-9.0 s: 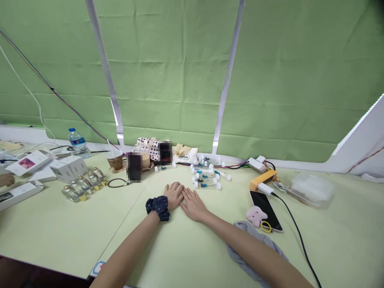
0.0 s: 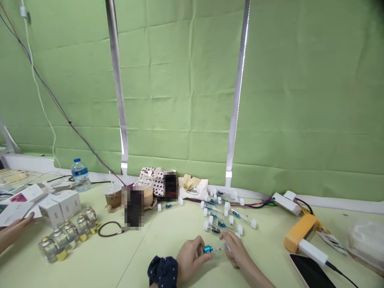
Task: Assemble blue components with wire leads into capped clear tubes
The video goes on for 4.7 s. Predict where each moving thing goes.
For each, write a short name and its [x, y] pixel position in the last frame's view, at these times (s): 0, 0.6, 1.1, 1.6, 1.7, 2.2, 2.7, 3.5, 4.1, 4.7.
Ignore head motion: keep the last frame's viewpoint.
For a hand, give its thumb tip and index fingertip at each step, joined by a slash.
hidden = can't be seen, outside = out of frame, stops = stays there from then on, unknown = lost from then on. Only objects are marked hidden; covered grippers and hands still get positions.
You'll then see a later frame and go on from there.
clear tube with white end: [214, 250] [198, 240] [198, 240] [186, 233] [183, 230] [174, 218] [184, 220] [184, 222] [184, 222] hidden
blue component with wire lead: [208, 250] [194, 238] [195, 238] [200, 245] [202, 245] [212, 258] stops
white tube cap: [227, 249] [219, 249] [220, 253] [222, 254] [221, 255] [229, 258] [236, 267] stops
clear tube with white end: [222, 233] [222, 233] [222, 233] [222, 233] [222, 233] [222, 233] [222, 232] [210, 237] [207, 240] [183, 228]
black component with wire lead: [215, 230] [215, 230] [215, 230] [215, 230] [215, 230] [215, 230] [216, 228] [201, 236] [199, 237] [213, 252]
white tube cap: hidden [239, 239] [239, 239] [239, 239] [239, 239] [239, 239] [237, 239] [227, 236] [222, 248] [230, 253]
left hand: [211, 254]/[205, 254] [193, 230]/[191, 240] [192, 230]/[191, 240] [180, 220]/[178, 223] [175, 216]/[174, 218] [162, 213]/[163, 215] [176, 225]/[176, 219] [200, 238]/[200, 237] [196, 232]/[195, 237] [175, 218]/[174, 222]
right hand: [222, 231]/[222, 241] [215, 251]/[213, 241] [215, 255]/[209, 238] [216, 258]/[217, 259] [217, 260]/[216, 260] [224, 256]/[224, 258] [234, 243]/[232, 232] [224, 238]/[222, 232] [219, 254]/[212, 242] [221, 258]/[221, 256]

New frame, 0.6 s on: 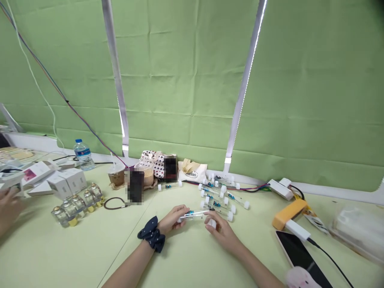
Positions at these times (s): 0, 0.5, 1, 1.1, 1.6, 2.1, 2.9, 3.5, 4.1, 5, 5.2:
clear tube with white end: [193, 215] [193, 216] [183, 209] [180, 207] [172, 197] [181, 199] [181, 200] [181, 200] hidden hidden hidden
blue component with wire lead: [189, 214] [190, 213] [194, 219] [196, 218] [204, 229] stops
white tube cap: [212, 223] [212, 226] [214, 227] [213, 228] [220, 231] [225, 238] stops
clear tube with white end: [217, 210] [217, 210] [217, 210] [217, 210] [217, 210] [215, 210] [204, 214] [201, 216] [180, 206] [180, 200] hidden
black component with wire lead: [211, 208] [211, 208] [211, 208] [211, 208] [211, 208] [211, 207] [196, 213] [194, 213] [207, 226] stops
white tube cap: [230, 217] [230, 217] [230, 217] [230, 217] [230, 217] [229, 216] [220, 213] [215, 223] [221, 228] [225, 226] [225, 226]
clear tube with white end: hidden hidden hidden hidden hidden hidden hidden [222, 204] [222, 204] [216, 205] [209, 209]
blue component with wire lead: hidden hidden hidden hidden hidden hidden hidden [219, 204] [219, 204] [212, 204] [205, 208]
white tube cap: hidden hidden hidden hidden hidden hidden hidden [237, 209] [237, 209] [229, 209] [224, 212]
left hand: [189, 208]/[187, 216] [189, 208]/[187, 215] [177, 198]/[176, 201] [173, 195]/[172, 197] [160, 192]/[162, 194] [174, 203]/[174, 197] [195, 214]/[195, 213] [192, 209]/[191, 213] [173, 197]/[172, 200] [180, 203]/[181, 196] [194, 214]/[196, 200]
right hand: [208, 225]/[206, 217] [208, 228]/[204, 214] [209, 231]/[209, 231] [209, 232]/[209, 232] [216, 230]/[216, 230] [226, 220]/[225, 211] [218, 215]/[216, 210] [211, 227]/[205, 218] [213, 231]/[213, 229] [224, 210]/[224, 205] [219, 214]/[217, 209]

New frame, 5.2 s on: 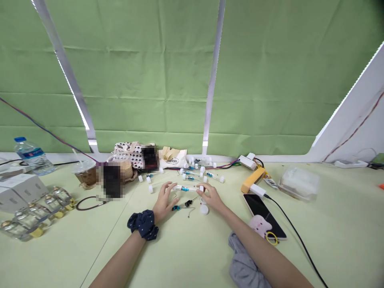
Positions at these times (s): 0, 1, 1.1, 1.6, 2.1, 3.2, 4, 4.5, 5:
clear tube with white end: [188, 189] [161, 179] [160, 181] [177, 194] [177, 195] [176, 192] [167, 192] [159, 189] [156, 186]
blue component with wire lead: [185, 189] [160, 181] [160, 182] [174, 195] [175, 196] [170, 192] [187, 198] stops
white tube cap: [202, 189] [168, 169] [171, 172] [191, 193] [191, 191] [192, 193] [196, 191] [204, 192] [211, 192]
left hand: [175, 196]/[176, 184] [158, 184]/[160, 187] [158, 184]/[161, 187] [172, 197]/[173, 192] [172, 195]/[171, 199] [166, 188]/[166, 194] [160, 186]/[160, 185] [153, 184]/[150, 182] [151, 188]/[143, 180]
right hand: [198, 192]/[196, 188] [168, 191]/[168, 185] [168, 201]/[165, 197] [190, 192]/[192, 183] [189, 194]/[188, 192] [188, 196]/[185, 189] [197, 199]/[192, 204] [207, 186]/[207, 188] [218, 181]/[220, 179]

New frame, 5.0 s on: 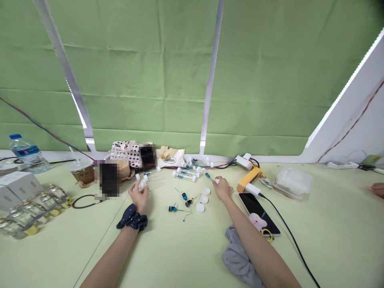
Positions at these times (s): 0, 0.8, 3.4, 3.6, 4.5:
clear tube with white end: [209, 177] [178, 192] [158, 189] hidden hidden
blue component with wire lead: [208, 175] [175, 193] [175, 205] stops
white tube cap: [217, 181] [193, 189] [216, 186] stops
clear tube with white end: [184, 176] [184, 176] [186, 177] [184, 181] [173, 190]
blue component with wire lead: [181, 176] [181, 176] [182, 177] [181, 181] [167, 190]
white tube cap: [194, 178] [194, 178] [195, 178] [197, 183] [186, 187]
left hand: [148, 186]/[140, 179] [171, 196]/[171, 193] [152, 192]/[156, 189] [164, 192]/[163, 187] [161, 184]/[161, 195]
right hand: [215, 180]/[217, 178] [187, 185]/[191, 191] [193, 179]/[194, 178] [195, 176]/[197, 184] [184, 191]/[186, 185]

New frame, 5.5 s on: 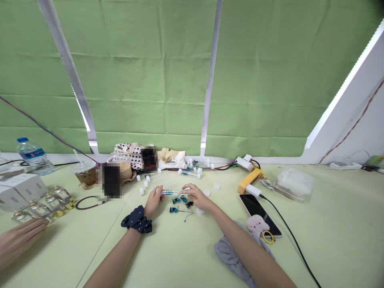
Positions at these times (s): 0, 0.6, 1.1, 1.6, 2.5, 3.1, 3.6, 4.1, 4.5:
clear tube with white end: [173, 193] [163, 193] [161, 187] [161, 189] hidden hidden hidden hidden hidden
blue component with wire lead: [169, 193] [174, 199] stops
white tube cap: [188, 190] [194, 193] [200, 195] [200, 195] hidden hidden hidden hidden hidden
clear tube with white end: [189, 173] [189, 173] [189, 173] [188, 174] [181, 191] [175, 191] [173, 193] [165, 195] [166, 192]
blue component with wire lead: hidden hidden hidden [185, 173] [176, 191] [171, 192] [168, 193] stops
white tube cap: hidden hidden hidden [198, 172] [193, 190] [190, 187] stops
left hand: [163, 186]/[164, 196] [157, 185]/[155, 190] [155, 186]/[154, 187] [158, 192]/[161, 187] [172, 196]/[172, 189] [165, 190]/[166, 197] [161, 189]/[162, 202] [157, 188]/[160, 197] [155, 187]/[160, 196]
right hand: [190, 195]/[180, 194] [197, 196]/[190, 199] [206, 182]/[204, 177] [198, 173]/[199, 168] [192, 183]/[191, 190] [189, 189]/[188, 185] [189, 194]/[180, 192] [190, 194]/[183, 197] [188, 195]/[181, 196]

